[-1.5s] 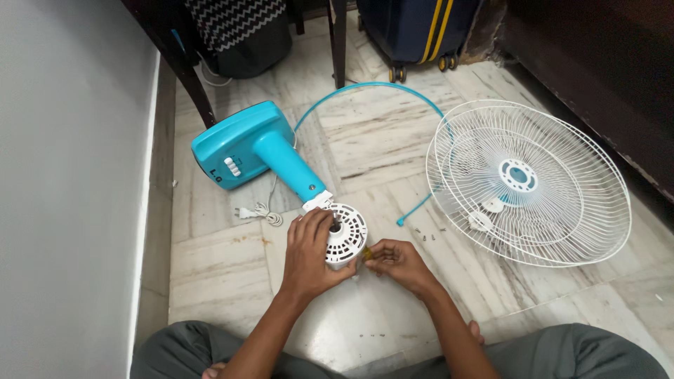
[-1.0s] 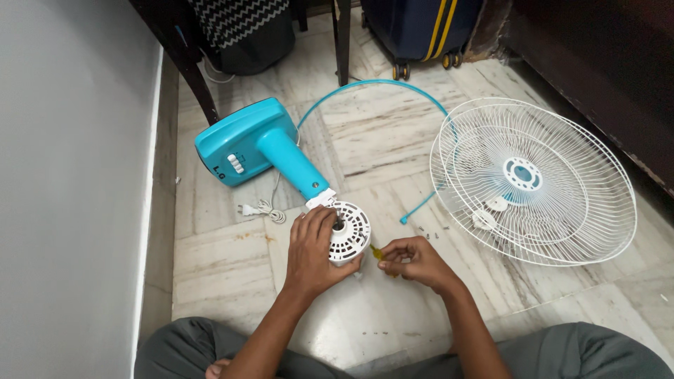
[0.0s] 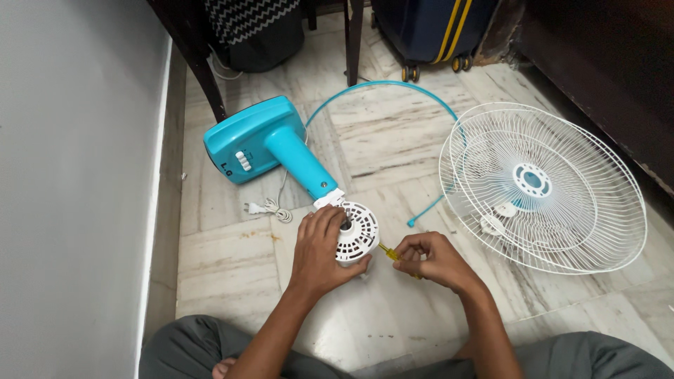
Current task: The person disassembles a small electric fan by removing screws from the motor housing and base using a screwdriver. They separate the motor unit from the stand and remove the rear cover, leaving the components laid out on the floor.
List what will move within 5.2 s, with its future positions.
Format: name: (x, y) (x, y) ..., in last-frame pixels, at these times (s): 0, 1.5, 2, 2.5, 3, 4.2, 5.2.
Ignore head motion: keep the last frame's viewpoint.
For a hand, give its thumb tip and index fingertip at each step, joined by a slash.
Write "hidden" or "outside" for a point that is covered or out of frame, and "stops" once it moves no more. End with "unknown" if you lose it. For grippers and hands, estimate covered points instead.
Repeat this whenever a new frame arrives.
yellow-handled screwdriver: (394, 256) (378, 272) (377, 267) (379, 250) (383, 254) (399, 226) (402, 228)
round white slotted motor cover: (352, 230) (368, 220) (368, 215) (367, 213) (365, 212) (363, 216) (364, 211)
left hand: (366, 260)/(342, 212) (365, 255)/(356, 201) (368, 250)/(356, 201) (370, 245)/(352, 197) (367, 248)/(351, 199) (366, 256)/(348, 207) (363, 248)/(333, 192)
right hand: (398, 266)/(398, 264) (376, 285)/(381, 279) (373, 279)/(377, 273) (377, 262)/(377, 256) (379, 264)/(384, 260) (391, 236)/(392, 230) (391, 234)/(392, 229)

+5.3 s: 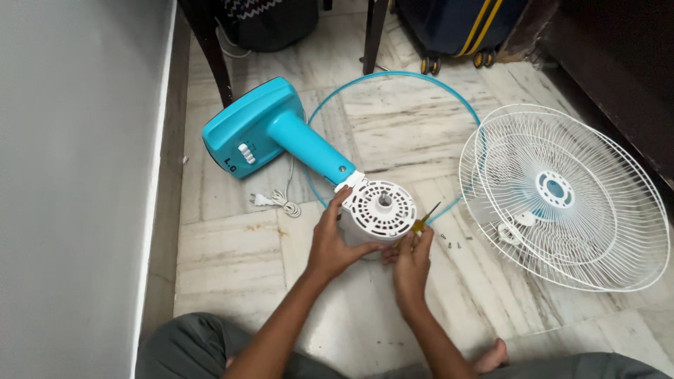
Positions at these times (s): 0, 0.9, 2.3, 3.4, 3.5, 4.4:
yellow-handled screwdriver: (419, 225) (421, 239) (365, 236) (439, 213) (439, 212) (434, 226)
round white slotted motor cover: (382, 208) (396, 206) (399, 201) (394, 204) (396, 202) (388, 211)
left hand: (382, 246)/(348, 188) (394, 247)/(370, 188) (362, 215)/(366, 180) (365, 200)/(364, 189) (365, 200)/(362, 188) (370, 215)/(360, 190)
right hand: (409, 232)/(410, 225) (411, 244)/(413, 241) (355, 243)/(360, 241) (420, 201)/(417, 197) (421, 201)/(417, 196) (407, 221)/(415, 209)

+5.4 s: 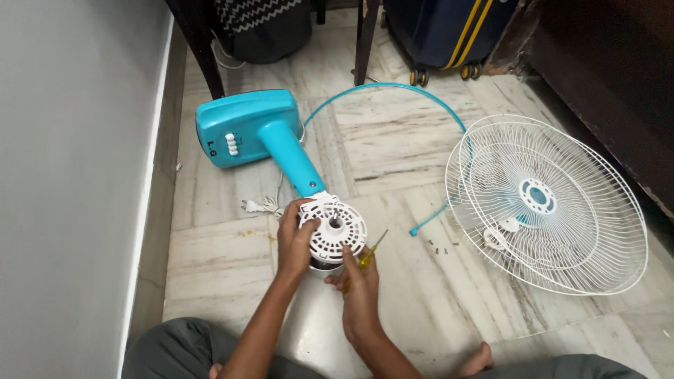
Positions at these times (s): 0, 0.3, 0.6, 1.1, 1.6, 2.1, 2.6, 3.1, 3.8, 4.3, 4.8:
yellow-handled screwdriver: (366, 258) (361, 256) (366, 224) (360, 224) (363, 218) (363, 208) (376, 213) (389, 219) (474, 209) (449, 237) (433, 222)
round white slotted motor cover: (334, 231) (323, 234) (328, 234) (327, 237) (328, 238) (330, 235) (340, 222) (344, 222) (418, 182) (417, 214) (413, 200)
left hand: (315, 221)/(313, 204) (303, 224)/(309, 205) (307, 217)/(308, 203) (309, 209)/(310, 203) (308, 209)/(310, 204) (309, 209)/(311, 203) (311, 204)/(314, 195) (308, 203)/(316, 199) (322, 215)/(330, 211) (317, 212)/(328, 215) (315, 211)/(327, 214)
right hand: (347, 248)/(346, 243) (365, 243)/(350, 250) (367, 225)/(361, 225) (352, 228)/(343, 222) (350, 218)/(343, 214) (350, 207)/(345, 204) (366, 212)/(360, 209) (370, 217)/(367, 221) (451, 201)/(451, 208) (424, 229)/(429, 230) (410, 214)/(415, 214)

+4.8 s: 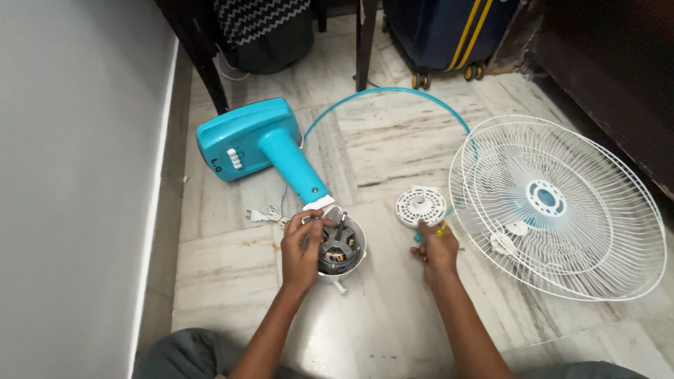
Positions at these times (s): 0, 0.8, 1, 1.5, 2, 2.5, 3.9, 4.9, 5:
turquoise table fan body with motor: (289, 161) (288, 163) (292, 165) (282, 163) (286, 160) (288, 168) (293, 180) (262, 212) (263, 210)
yellow-handled screwdriver: (442, 228) (433, 227) (416, 238) (371, 237) (365, 235) (377, 236) (384, 232) (400, 225) (401, 228)
left hand: (320, 222)/(332, 225) (318, 230)/(325, 223) (305, 223)/(310, 208) (296, 218)/(309, 212) (298, 208)/(313, 203) (304, 215)/(324, 207) (230, 198)/(204, 183) (227, 197)/(189, 164) (226, 201)/(193, 170)
right hand: (419, 222)/(424, 220) (409, 229)/(434, 205) (391, 234)/(391, 230) (345, 237)/(359, 216) (313, 271)/(360, 220) (334, 258)/(368, 225) (358, 292)/(386, 226) (372, 274)/(402, 214) (369, 276)/(400, 214)

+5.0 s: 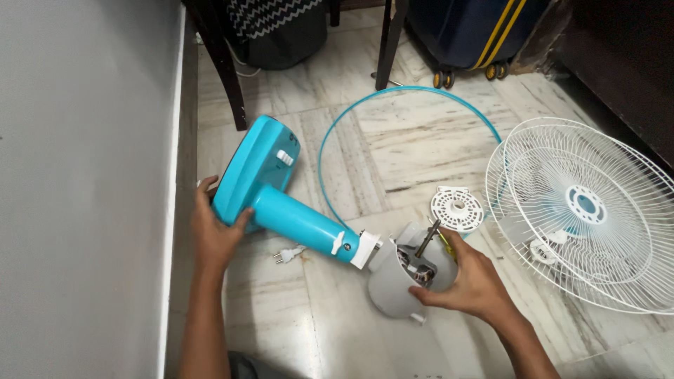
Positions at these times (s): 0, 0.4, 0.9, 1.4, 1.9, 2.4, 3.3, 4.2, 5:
turquoise table fan body with motor: (295, 221) (292, 230) (284, 233) (286, 231) (285, 231) (287, 232) (284, 235) (280, 235) (278, 234)
yellow-handled screwdriver: (445, 241) (438, 245) (446, 250) (461, 245) (459, 250) (453, 270) (444, 300) stops
left hand: (253, 210)/(216, 176) (246, 215)/(211, 190) (336, 255)/(333, 225) (343, 264)/(346, 236) (345, 260)/(341, 236) (347, 261)/(343, 233) (343, 257)/(337, 236) (352, 281)/(333, 229) (352, 280)/(336, 230)
right hand: (413, 293)/(441, 225) (417, 303)/(428, 232) (412, 277)/(435, 237) (435, 244)/(445, 239) (449, 239)/(447, 240) (440, 275)/(449, 256) (339, 252)/(341, 236) (348, 251)/(342, 248) (332, 254)/(344, 242)

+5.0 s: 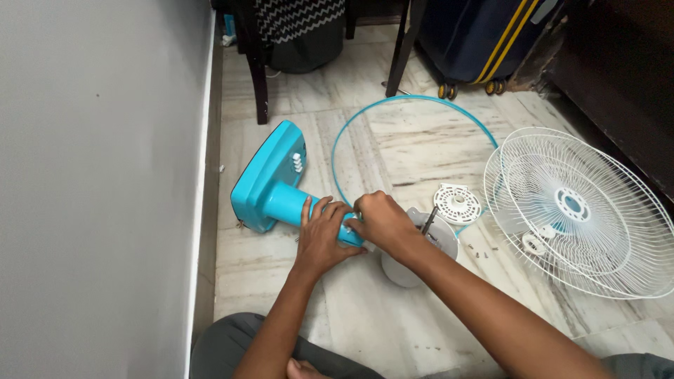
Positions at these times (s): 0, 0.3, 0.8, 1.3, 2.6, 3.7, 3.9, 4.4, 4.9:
right hand: (349, 227)/(359, 218) (361, 227)/(342, 216) (357, 220)/(350, 209) (359, 228)/(350, 223) (366, 214)/(355, 201) (348, 222)/(361, 212) (355, 230)/(352, 214) (363, 217)/(348, 205) (359, 230)/(345, 213)

